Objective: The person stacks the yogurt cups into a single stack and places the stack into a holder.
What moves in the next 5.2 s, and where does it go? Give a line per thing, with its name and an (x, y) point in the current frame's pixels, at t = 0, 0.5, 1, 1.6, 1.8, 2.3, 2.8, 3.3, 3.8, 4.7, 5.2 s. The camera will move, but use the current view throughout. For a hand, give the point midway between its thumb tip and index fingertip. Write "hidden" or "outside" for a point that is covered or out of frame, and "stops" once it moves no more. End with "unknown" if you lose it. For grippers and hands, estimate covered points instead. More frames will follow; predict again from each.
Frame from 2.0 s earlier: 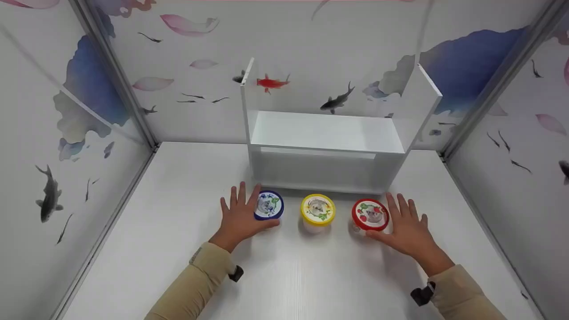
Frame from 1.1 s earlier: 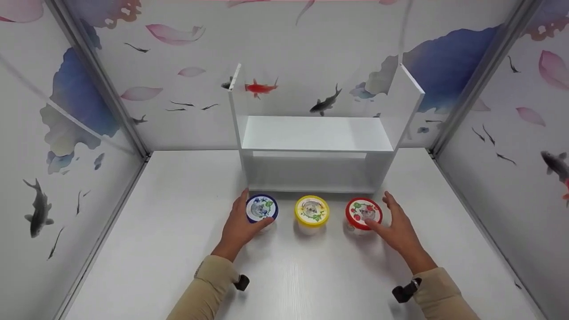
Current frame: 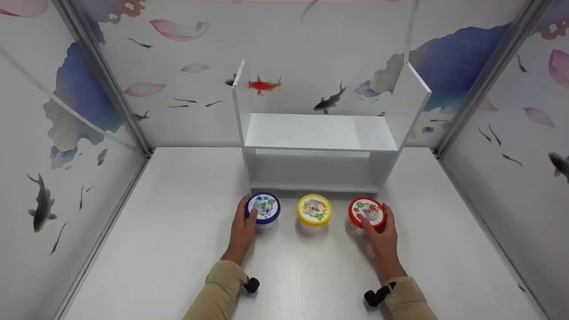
yogurt cup with red lid: (365, 217) (365, 217) (365, 216) (366, 216) (365, 214) (364, 207) (362, 200) (358, 195) (352, 191) (329, 191) (319, 190)
right hand: (377, 210) (376, 212) (376, 212) (377, 212) (377, 210) (375, 203) (374, 196) (370, 191) (363, 187) (341, 186) (330, 184)

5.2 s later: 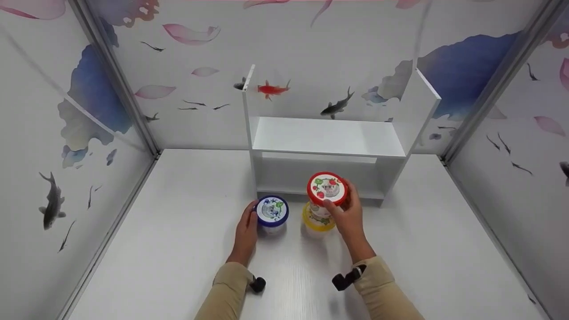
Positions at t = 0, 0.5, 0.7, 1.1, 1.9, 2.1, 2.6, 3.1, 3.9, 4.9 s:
yogurt cup with red lid: (325, 195) (318, 194) (316, 195) (310, 195) (295, 194) (291, 195) (285, 197) (278, 198) (273, 199) (272, 198)
right hand: (337, 189) (330, 188) (326, 189) (320, 189) (305, 188) (302, 190) (295, 191) (289, 193) stops

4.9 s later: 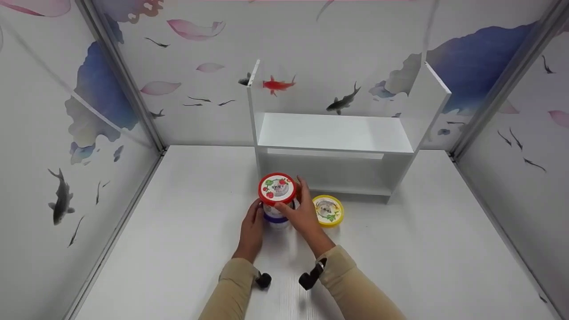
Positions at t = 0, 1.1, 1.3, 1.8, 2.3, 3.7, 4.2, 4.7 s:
yogurt cup with yellow lid: (327, 213) (327, 213) (327, 213) (327, 213) (331, 216) (334, 210) (333, 203) (333, 195)
right hand: (291, 189) (324, 193) (329, 196) (333, 204) (333, 209) (331, 207) (333, 197) (333, 187)

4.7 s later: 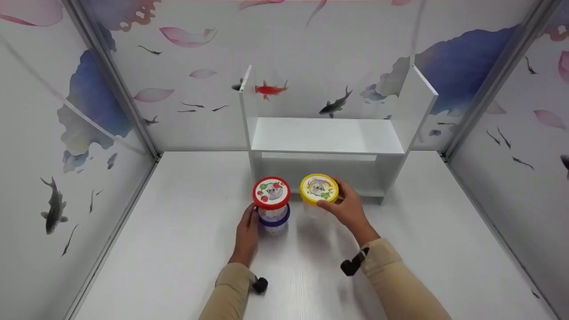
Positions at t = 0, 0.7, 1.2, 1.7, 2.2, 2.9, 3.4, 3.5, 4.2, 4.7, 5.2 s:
yogurt cup with yellow lid: (318, 195) (316, 181) (310, 176) (299, 173) (291, 174) (280, 175) (274, 175) (273, 175) stops
right hand: (326, 190) (323, 176) (318, 170) (306, 168) (298, 167) (288, 168) (282, 169) (281, 169) (279, 170) (292, 164) (333, 155)

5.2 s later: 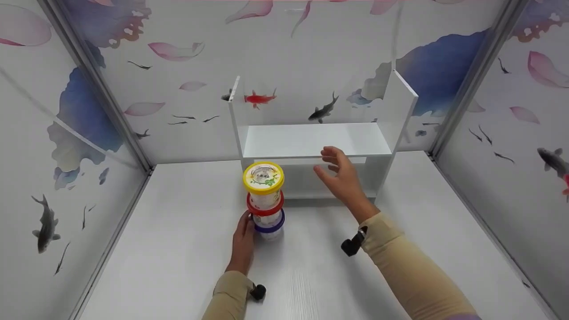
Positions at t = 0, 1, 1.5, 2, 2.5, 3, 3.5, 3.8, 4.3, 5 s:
yogurt cup with red lid: (266, 211) (266, 211) (266, 211) (266, 211) (269, 210) (286, 210) (296, 205) (300, 197) (306, 180) (309, 157)
yogurt cup with yellow lid: (263, 185) (263, 185) (263, 185) (263, 185) (266, 185) (284, 185) (295, 180) (301, 171) (307, 151) (311, 122)
yogurt cup with blue lid: (269, 230) (269, 230) (269, 230) (269, 230) (270, 227) (286, 227) (294, 224) (298, 216) (303, 201) (306, 183)
left hand: (258, 213) (260, 214) (260, 214) (261, 214) (272, 215) (288, 214) (298, 212) (302, 205) (307, 190) (310, 169)
right hand: (323, 159) (401, 143) (399, 145) (398, 148) stops

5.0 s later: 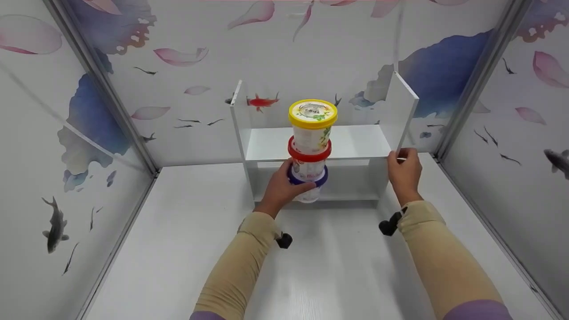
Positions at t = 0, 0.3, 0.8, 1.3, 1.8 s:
yogurt cup with red lid: (309, 159) (308, 148) (309, 126) (310, 118) (313, 118)
yogurt cup with yellow lid: (312, 124) (310, 111) (312, 84) (315, 77) (317, 78)
yogurt cup with blue lid: (308, 185) (307, 175) (308, 155) (308, 147) (312, 145)
left hand: (312, 171) (311, 161) (311, 141) (312, 133) (316, 131)

